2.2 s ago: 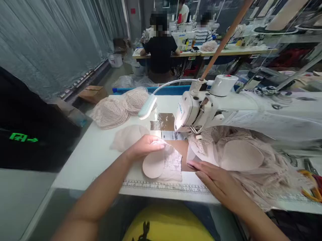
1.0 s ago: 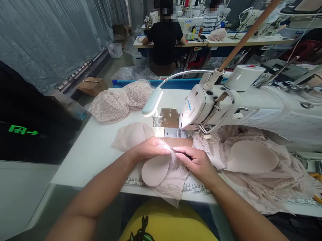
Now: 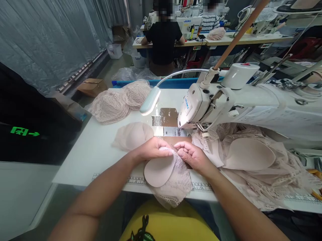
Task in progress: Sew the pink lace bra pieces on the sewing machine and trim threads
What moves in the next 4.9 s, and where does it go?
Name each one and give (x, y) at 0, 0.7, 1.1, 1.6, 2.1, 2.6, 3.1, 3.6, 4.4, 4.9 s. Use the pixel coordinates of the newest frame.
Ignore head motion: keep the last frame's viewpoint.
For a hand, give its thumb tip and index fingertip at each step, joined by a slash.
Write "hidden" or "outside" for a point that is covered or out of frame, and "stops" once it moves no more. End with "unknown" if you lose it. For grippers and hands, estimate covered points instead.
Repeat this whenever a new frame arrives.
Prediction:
black thread snips: (179, 150) (183, 151) (185, 151) (185, 155) (193, 147) (183, 148) (186, 149) (184, 152) (193, 167) (171, 148)
pink lace bra cup: (166, 174) (167, 174) (174, 175) (172, 180) (176, 177) (170, 175) (171, 175) (171, 176) (194, 173) (192, 178)
pink lace bra cup: (132, 136) (132, 136) (132, 136) (132, 136) (132, 136) (132, 136) (132, 136) (132, 136) (146, 157) (147, 162)
left hand: (174, 154)/(174, 156) (175, 155)/(170, 158) (155, 149)/(151, 154) (167, 158)/(163, 159) (166, 157)/(158, 159) (164, 149)/(160, 143) (174, 150)/(172, 154) (177, 152)/(172, 159) (157, 136)/(154, 140) (159, 140)/(162, 139)
right hand: (177, 151)/(174, 148) (174, 151)/(172, 144) (180, 153)/(179, 155) (178, 157)/(181, 162) (187, 144)/(189, 151) (178, 150)/(177, 144) (184, 149)/(177, 143) (179, 153)/(173, 150) (203, 168)/(201, 173) (165, 149)/(171, 155)

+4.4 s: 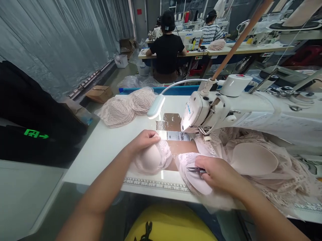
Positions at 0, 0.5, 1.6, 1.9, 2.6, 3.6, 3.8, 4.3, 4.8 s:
black thread snips: (196, 171) (175, 151) (178, 151) (178, 149) (176, 147) (179, 148) (180, 144) (178, 150) (177, 150)
pink lace bra cup: (152, 157) (153, 161) (157, 161) (157, 160) (159, 162) (159, 161) (159, 159) (161, 159) (162, 160)
left hand: (161, 139)/(158, 143) (163, 143)/(166, 142) (171, 151)/(169, 155) (172, 150)/(167, 154) (173, 153)/(169, 157) (170, 153)/(169, 151) (171, 151)/(169, 153) (172, 150)/(170, 154) (175, 152)/(166, 155)
right hand: (207, 172)/(204, 176) (169, 152)/(175, 158) (173, 151)/(169, 149) (174, 150)/(172, 150) (173, 147)/(171, 147) (172, 149)/(172, 152) (177, 144)/(173, 142) (173, 151)/(170, 149) (173, 150)/(172, 150)

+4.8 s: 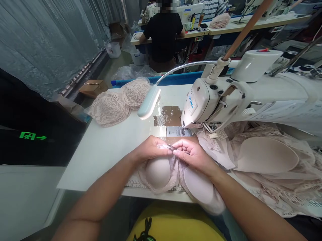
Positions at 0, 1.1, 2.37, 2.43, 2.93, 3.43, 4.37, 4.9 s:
black thread snips: (178, 149) (206, 160) (207, 163) (197, 159) hidden hidden (282, 217) hidden
pink lace bra cup: (200, 186) (200, 184) (184, 175) (180, 173) (130, 90) (139, 93) stops
pink lace bra cup: (158, 173) (155, 169) (151, 179) (149, 176) (100, 97) (111, 107) (107, 108) (107, 108)
pink lace bra cup: (267, 155) (267, 155) (267, 155) (267, 155) (267, 155) (267, 155) (267, 155) (261, 185)
pink lace bra cup: hidden hidden hidden hidden hidden (215, 146) (217, 142) (200, 205)
left hand: (175, 153)/(165, 155) (153, 131)/(163, 137) (153, 160)/(147, 161) (148, 157)/(140, 157) (92, 86)/(91, 90) (121, 105)/(119, 96) (235, 171)/(230, 167) (253, 230)/(233, 218)
right hand: (174, 151)/(172, 149) (200, 164)/(201, 159) (198, 161)/(191, 162) (190, 159)/(183, 161) (136, 103)/(128, 98) unknown

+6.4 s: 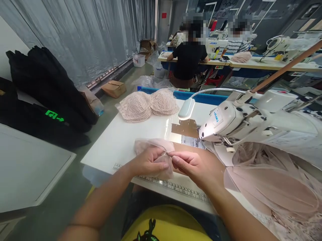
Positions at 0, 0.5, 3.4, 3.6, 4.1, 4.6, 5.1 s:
black thread snips: (172, 155) (220, 178) (233, 188) stops
pink lace bra cup: (151, 149) (152, 139) stops
pink lace bra cup: (161, 169) (165, 173) (202, 192) (197, 187) (201, 181) (206, 179) (204, 179)
left hand: (169, 166)/(174, 159) (172, 167)/(181, 169) (194, 169)/(185, 181) (196, 171)/(186, 183) (197, 185)/(197, 173) (188, 184)/(195, 177) (197, 213)/(192, 214)
right hand: (173, 157)/(165, 157) (219, 178)/(215, 171) (233, 184)/(210, 192) (220, 189)/(208, 193) (220, 183)/(208, 186) (227, 180)/(218, 182) (222, 174)/(215, 174)

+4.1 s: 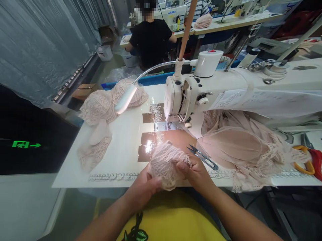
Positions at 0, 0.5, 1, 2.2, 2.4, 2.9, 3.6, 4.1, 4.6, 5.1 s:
pink lace bra cup: (169, 165) (171, 161) (168, 162) (153, 184) (154, 184) (155, 182) (162, 180) (140, 131) (156, 136) (156, 130)
left hand: (159, 172)/(165, 158) (153, 173)/(161, 163) (163, 197)/(157, 201) (155, 172)/(155, 176) (157, 172)/(155, 176) (159, 170)/(156, 174) (167, 169)/(163, 172) (148, 131)/(145, 138) (173, 149)/(164, 157) (168, 136)/(170, 132)
right hand: (177, 163)/(172, 167) (183, 158)/(179, 161) (179, 153)/(178, 154) (161, 170)/(164, 175) (159, 169)/(160, 171) (164, 167)/(160, 168) (167, 164)/(171, 169) (183, 143)/(180, 144) (178, 144)/(174, 146) (180, 138)/(170, 135)

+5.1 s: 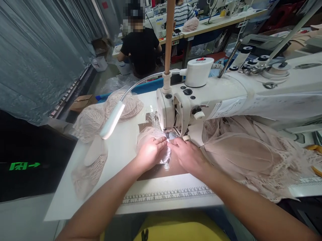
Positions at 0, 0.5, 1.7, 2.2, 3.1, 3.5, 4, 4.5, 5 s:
pink lace bra cup: (90, 167) (90, 167) (81, 165) (157, 202) (160, 194) (162, 219) (160, 204) (164, 193) (160, 189)
pink lace bra cup: (152, 144) (152, 139) (102, 166) stops
left hand: (166, 148)/(169, 143) (166, 145)/(168, 139) (85, 167)/(89, 167) (138, 177)/(144, 170) (124, 185)/(131, 177) (145, 230)/(143, 171) (143, 216)/(145, 207) (142, 195)/(157, 180) (141, 232)/outside
right hand: (180, 149)/(169, 146) (181, 149)/(170, 146) (175, 151)/(168, 146) (164, 190)/(151, 174) (186, 194)/(190, 197) (160, 224)/(158, 220) (165, 190)/(172, 183) (167, 186)/(174, 195) (180, 174)/(184, 176)

